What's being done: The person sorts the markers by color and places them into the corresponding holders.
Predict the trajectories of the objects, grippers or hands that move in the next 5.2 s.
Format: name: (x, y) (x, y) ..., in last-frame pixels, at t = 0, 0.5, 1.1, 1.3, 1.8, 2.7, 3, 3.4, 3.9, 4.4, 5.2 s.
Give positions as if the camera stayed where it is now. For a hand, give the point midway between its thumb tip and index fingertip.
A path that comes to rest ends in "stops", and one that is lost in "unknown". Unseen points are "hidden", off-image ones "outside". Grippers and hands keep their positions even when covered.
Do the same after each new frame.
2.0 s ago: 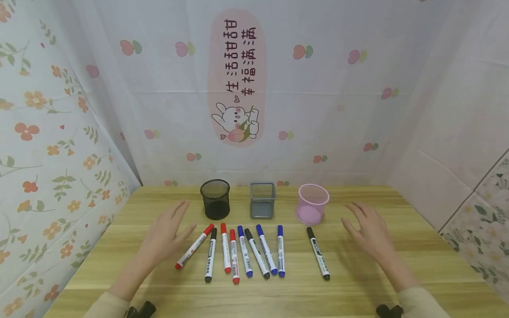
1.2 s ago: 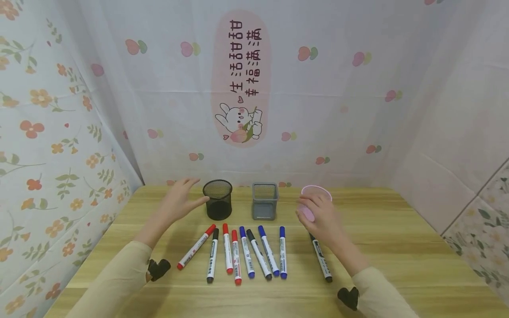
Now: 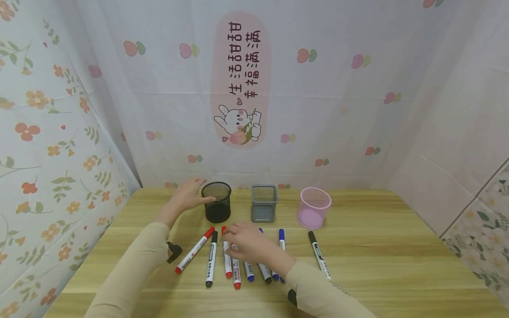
black-capped white marker: (212, 259) (212, 259) (212, 261) (213, 263) (214, 269) (217, 264) (226, 258) (227, 243) (233, 217) (234, 200) (229, 180)
right hand: (225, 248) (216, 265) (214, 275) (216, 275) (217, 278) (214, 271) (217, 261) (225, 242) (232, 214) (234, 193) (230, 173)

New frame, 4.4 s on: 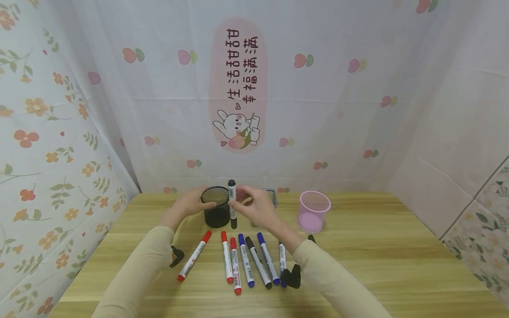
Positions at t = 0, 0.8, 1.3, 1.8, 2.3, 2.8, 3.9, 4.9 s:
black-capped white marker: (233, 204) (228, 185) (225, 176) (222, 171) (220, 170) (219, 175) (218, 189) (221, 202)
right hand: (233, 197) (229, 177) (225, 169) (222, 163) (220, 163) (219, 167) (219, 183) (222, 191)

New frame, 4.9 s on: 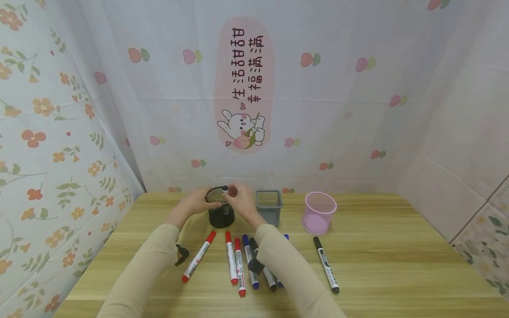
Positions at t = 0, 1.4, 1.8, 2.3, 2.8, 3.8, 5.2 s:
right hand: (226, 192) (245, 201) (249, 209) (253, 222) (258, 241) (268, 267) (262, 278)

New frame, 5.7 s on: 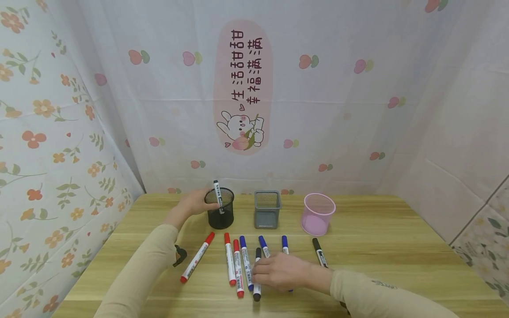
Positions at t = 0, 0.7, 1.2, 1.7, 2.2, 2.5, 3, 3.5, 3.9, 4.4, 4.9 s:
black-capped white marker: (258, 274) (258, 265) (254, 262) (251, 260) (248, 254) (243, 245) (237, 239) (235, 228) (233, 220) (230, 212) (229, 205)
right hand: (260, 281) (256, 269) (254, 261) (249, 259) (247, 252) (243, 242) (235, 234) (233, 224) (233, 216) (230, 207) (230, 199)

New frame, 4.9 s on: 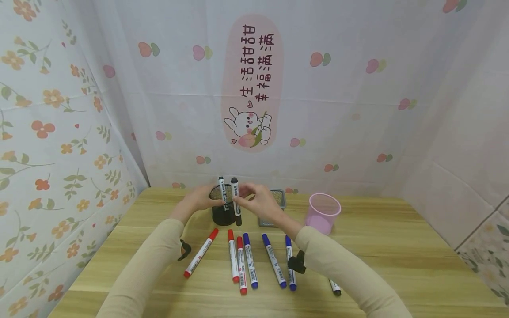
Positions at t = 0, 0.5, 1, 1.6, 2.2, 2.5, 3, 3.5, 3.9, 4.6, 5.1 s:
black-capped white marker: (236, 202) (237, 194) (236, 184) (234, 178) (230, 177) (230, 180) (230, 190) (229, 196) stops
right hand: (236, 196) (237, 187) (236, 178) (234, 171) (231, 170) (230, 174) (231, 185) (233, 188) (235, 189) (243, 196) (248, 218)

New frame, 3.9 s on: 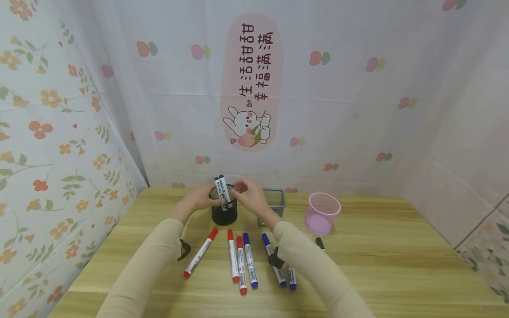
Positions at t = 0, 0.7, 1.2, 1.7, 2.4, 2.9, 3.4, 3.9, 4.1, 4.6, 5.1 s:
black-capped white marker: (321, 246) (321, 246) (321, 246) (321, 246) (321, 246) (321, 246) (321, 246) (331, 268) (330, 268) (327, 267) (320, 266)
right hand: (234, 189) (243, 196) (248, 218) (259, 236) (287, 254) (305, 261) (327, 261) (329, 269) (329, 271) (328, 270) (321, 268)

